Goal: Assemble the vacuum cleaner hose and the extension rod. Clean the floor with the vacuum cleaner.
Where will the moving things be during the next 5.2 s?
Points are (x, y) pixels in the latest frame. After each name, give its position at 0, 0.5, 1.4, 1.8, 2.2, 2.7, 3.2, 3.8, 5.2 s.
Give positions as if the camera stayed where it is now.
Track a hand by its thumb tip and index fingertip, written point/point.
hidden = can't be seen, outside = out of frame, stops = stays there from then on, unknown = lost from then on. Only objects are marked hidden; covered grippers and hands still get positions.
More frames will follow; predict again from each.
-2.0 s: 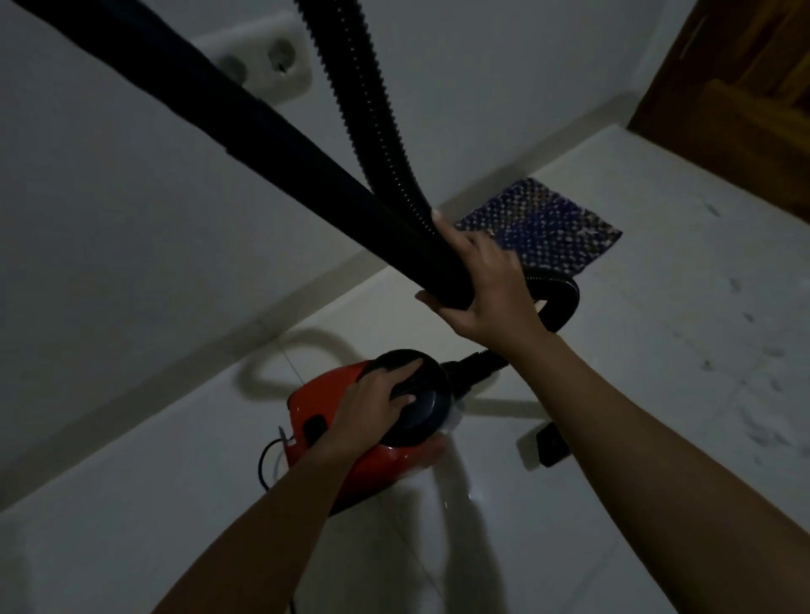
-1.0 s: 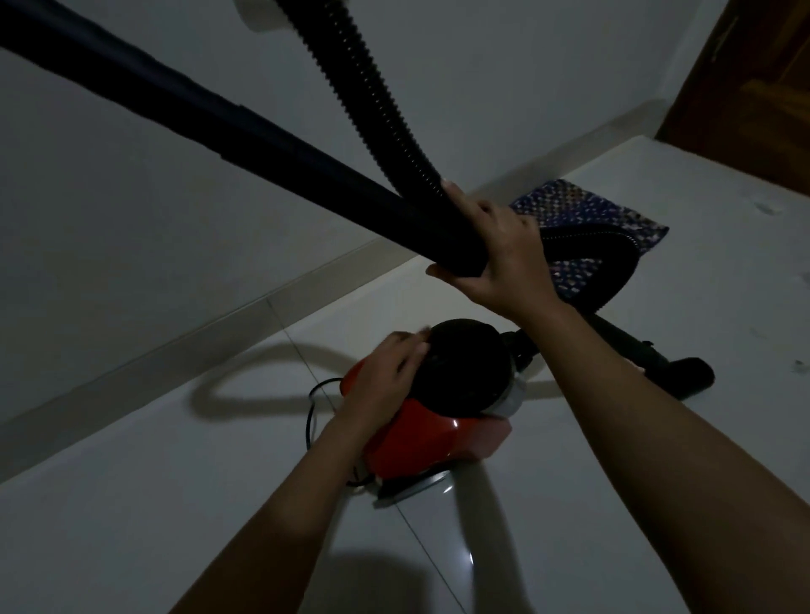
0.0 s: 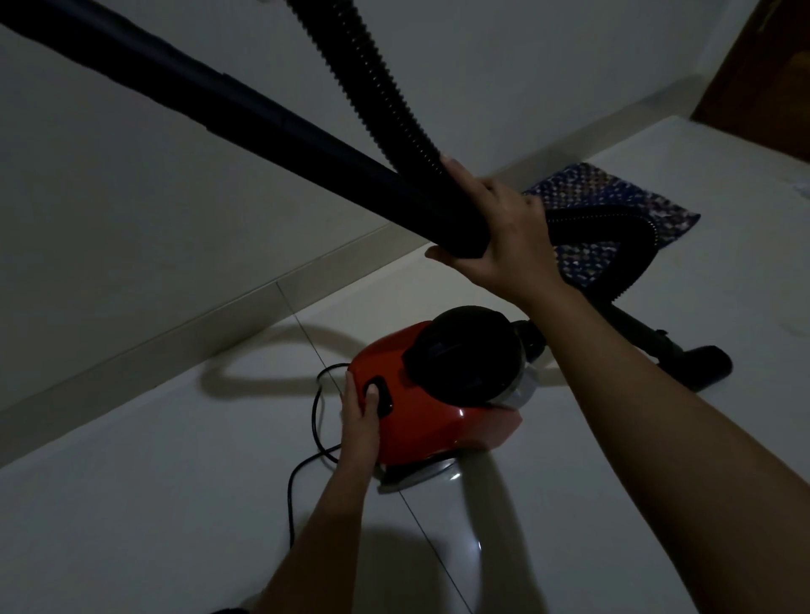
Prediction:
black vacuum wand with hose and floor nozzle: (411, 209) (419, 193) (545, 188) outside outside outside outside outside outside
left hand: (374, 379)/(350, 362) (409, 246)/(375, 193) (568, 165)/(540, 146) outside outside outside outside outside outside
right hand: (428, 244)/(451, 155) (444, 238)/(461, 139) (552, 212)/(549, 150) outside outside outside outside outside outside

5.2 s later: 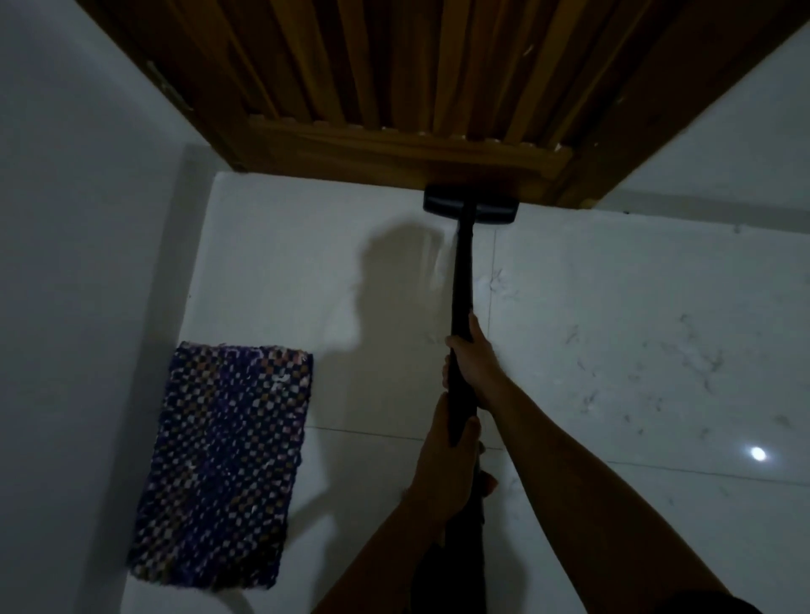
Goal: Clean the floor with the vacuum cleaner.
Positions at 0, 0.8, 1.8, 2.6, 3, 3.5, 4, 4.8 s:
black vacuum wand with hose and floor nozzle: (462, 354) (497, 424) outside outside outside outside outside outside
left hand: (479, 415)/(468, 386) (513, 515)/(512, 485) outside outside outside outside outside outside
right hand: (447, 342)/(469, 310) (480, 413)/(502, 375) (445, 587)/(467, 525) outside outside outside outside outside

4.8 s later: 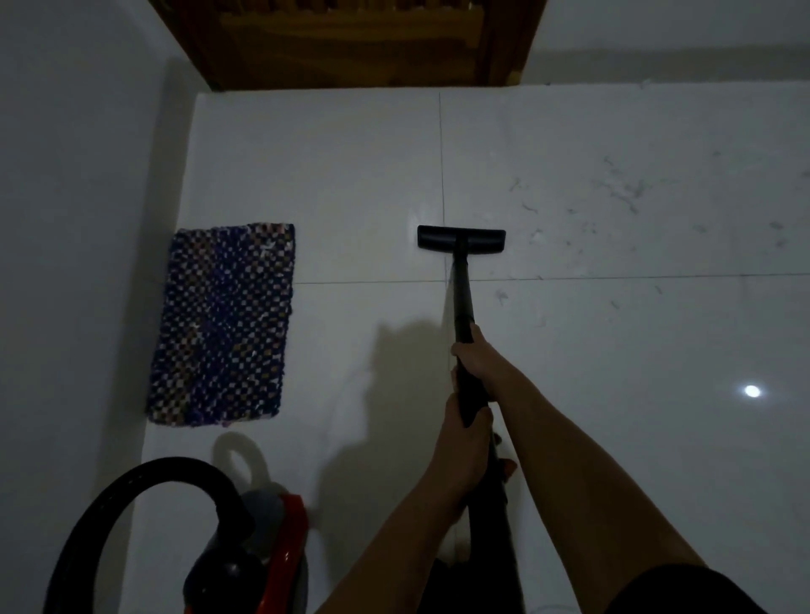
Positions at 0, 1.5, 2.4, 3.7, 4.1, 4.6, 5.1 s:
black vacuum wand with hose and floor nozzle: (467, 354) (530, 86) (590, 168) (616, 407) (604, 490) (622, 570) (688, 499)
left hand: (490, 400)/(486, 383) (549, 80)/(547, 86) (629, 167)/(624, 167) (679, 477)/(657, 450) (670, 590)/(661, 563) outside (758, 600)/(743, 569)
right hand: (453, 352)/(467, 323) (518, 101)/(532, 88) (566, 182)/(576, 164) (586, 398)/(593, 360) (570, 469)/(582, 424) (585, 543)/(600, 493) (649, 480)/(659, 441)

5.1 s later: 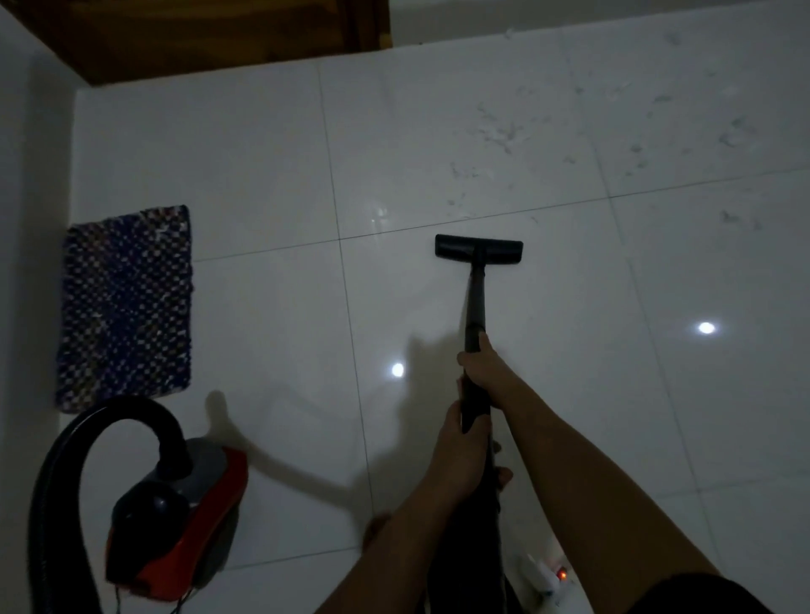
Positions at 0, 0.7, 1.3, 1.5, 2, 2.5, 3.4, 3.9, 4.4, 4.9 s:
black vacuum wand with hose and floor nozzle: (473, 363) (487, 208) (482, 77) (489, 46) outside outside (585, 67) (609, 109) (634, 152) (628, 237)
left hand: (489, 417)/(491, 400) (508, 218)/(512, 215) (502, 70)/(510, 54) (508, 37)/(512, 26) outside outside (615, 58)/(610, 65) (646, 109)/(640, 115) (682, 158)/(673, 163) (672, 258)/(671, 264)
right hand: (460, 360)/(478, 330) (468, 221)/(487, 200) (468, 107)/(481, 94) (474, 77)/(487, 65) (500, 21)/(512, 11) (523, 25)/(535, 16) (564, 89)/(576, 79) (583, 128)/(593, 114) (607, 170)/(606, 159) (600, 245)/(603, 228)

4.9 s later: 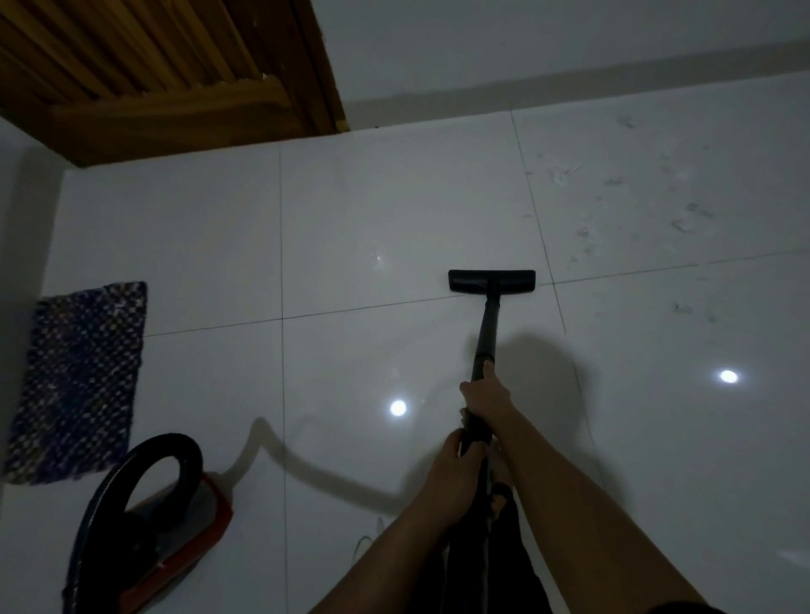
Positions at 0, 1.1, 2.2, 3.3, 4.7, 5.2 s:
black vacuum wand with hose and floor nozzle: (478, 390) (558, 516) (612, 277) (600, 114) (714, 97) (709, 142)
left hand: (486, 441)/(496, 440) (568, 606)/(566, 581) (642, 302)/(647, 298) (626, 115)/(623, 120) (750, 90)/(744, 95) (749, 144)/(748, 144)
right hand: (464, 386)/(480, 360) (533, 500)/(557, 470) (586, 285)/(598, 261) (583, 126)/(593, 112) (686, 114)/(696, 104) (679, 159)/(691, 147)

